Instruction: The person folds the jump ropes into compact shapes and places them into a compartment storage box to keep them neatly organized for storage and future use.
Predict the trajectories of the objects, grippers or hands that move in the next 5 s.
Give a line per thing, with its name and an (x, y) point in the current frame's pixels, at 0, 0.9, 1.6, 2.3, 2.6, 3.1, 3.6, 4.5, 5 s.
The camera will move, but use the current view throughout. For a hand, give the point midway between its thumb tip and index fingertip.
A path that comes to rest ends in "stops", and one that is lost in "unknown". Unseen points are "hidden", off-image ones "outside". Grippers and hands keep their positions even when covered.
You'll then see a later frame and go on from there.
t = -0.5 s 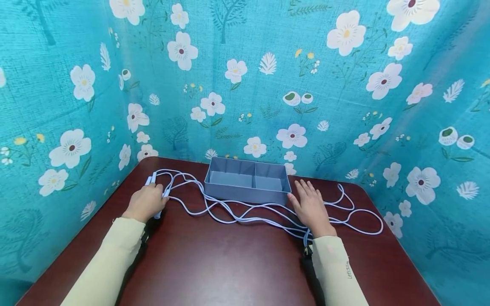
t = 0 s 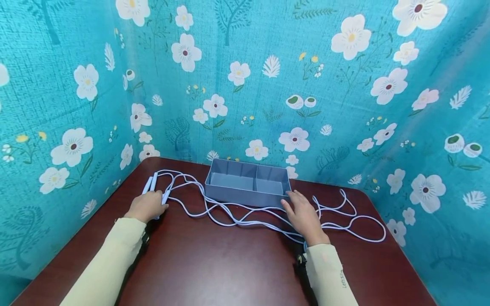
pale blue jump rope: (226, 211) (225, 209) (243, 196) (250, 181) (246, 167) (242, 179) (245, 186) (244, 170) (247, 176)
left hand: (166, 205) (190, 182) (238, 193) (233, 192) (222, 177) (221, 178) (238, 190) (236, 181) (239, 184)
right hand: (289, 197) (276, 191) (258, 186) (280, 194) (291, 187) (275, 202) (257, 202) (260, 187) (259, 193)

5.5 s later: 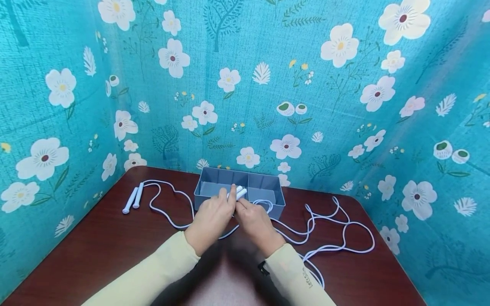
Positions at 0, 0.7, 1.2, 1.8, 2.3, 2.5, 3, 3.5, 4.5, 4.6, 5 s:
pale blue jump rope: (240, 194) (238, 199) (237, 206) (244, 219) (243, 213) (242, 213) (238, 214) (245, 218) (238, 198) (238, 199) (237, 210)
left hand: (236, 197) (238, 201) (235, 205) (242, 219) (243, 205) (238, 204) (230, 206) (239, 211) (229, 194) (230, 196) (232, 204)
right hand: (237, 208) (234, 215) (244, 214) (248, 203) (246, 204) (245, 205) (246, 210) (246, 202) (241, 215) (244, 212) (244, 209)

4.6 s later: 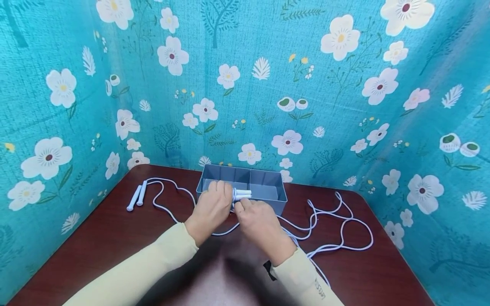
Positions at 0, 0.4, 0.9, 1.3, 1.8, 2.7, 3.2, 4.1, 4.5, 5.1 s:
pale blue jump rope: (238, 196) (237, 206) (243, 211) (244, 201) (236, 189) (237, 191) (249, 206) (262, 192) (257, 191) (240, 183)
left hand: (230, 193) (232, 200) (236, 204) (235, 195) (227, 184) (230, 186) (243, 197) (255, 185) (248, 183) (232, 179)
right hand: (244, 209) (244, 205) (248, 203) (247, 193) (238, 202) (243, 215) (261, 200) (269, 186) (262, 201) (244, 214)

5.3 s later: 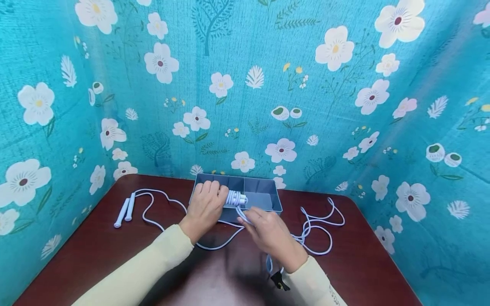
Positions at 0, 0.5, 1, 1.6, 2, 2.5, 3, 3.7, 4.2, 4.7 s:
pale blue jump rope: (234, 199) (245, 208) (248, 213) (247, 202) (239, 197) (235, 195) (240, 208) (250, 233) (245, 224) (247, 219)
left hand: (225, 192) (237, 200) (241, 209) (238, 194) (229, 191) (224, 193) (232, 202) (248, 216) (240, 207) (238, 205)
right hand: (246, 222) (259, 201) (253, 197) (260, 195) (248, 211) (233, 241) (233, 239) (247, 206) (249, 201) (246, 216)

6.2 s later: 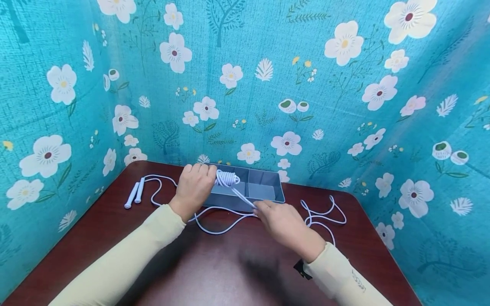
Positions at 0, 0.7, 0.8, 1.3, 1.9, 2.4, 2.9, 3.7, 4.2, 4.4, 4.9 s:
pale blue jump rope: (226, 178) (240, 200) (243, 206) (250, 221) (251, 218) (252, 214) (253, 214) (252, 211) (247, 204) (245, 197) (233, 180)
left hand: (217, 173) (231, 193) (235, 197) (243, 207) (243, 200) (243, 197) (243, 199) (242, 198) (238, 190) (235, 185) (222, 173)
right hand: (258, 214) (258, 203) (257, 203) (253, 200) (256, 197) (253, 196) (262, 190) (254, 183) (247, 201) (248, 207) (237, 228)

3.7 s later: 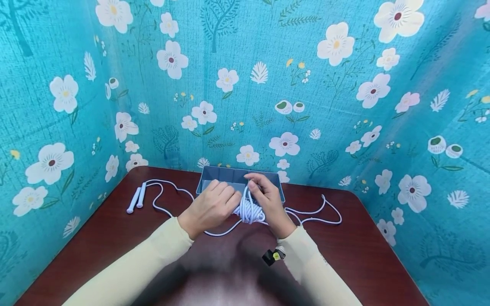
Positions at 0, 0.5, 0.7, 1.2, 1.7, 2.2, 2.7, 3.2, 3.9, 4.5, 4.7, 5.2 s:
pale blue jump rope: (250, 211) (245, 204) (242, 197) (230, 181) (238, 196) (242, 210) (246, 218) (247, 211) (234, 189) (227, 186) (232, 194) (240, 207)
left hand: (240, 198) (236, 190) (233, 186) (220, 174) (228, 189) (235, 197) (240, 200) (240, 193) (222, 176) (216, 178) (222, 186) (236, 191)
right hand: (251, 183) (245, 201) (246, 207) (235, 228) (250, 208) (251, 201) (250, 199) (248, 200) (243, 211) (252, 216) (252, 211) (250, 198)

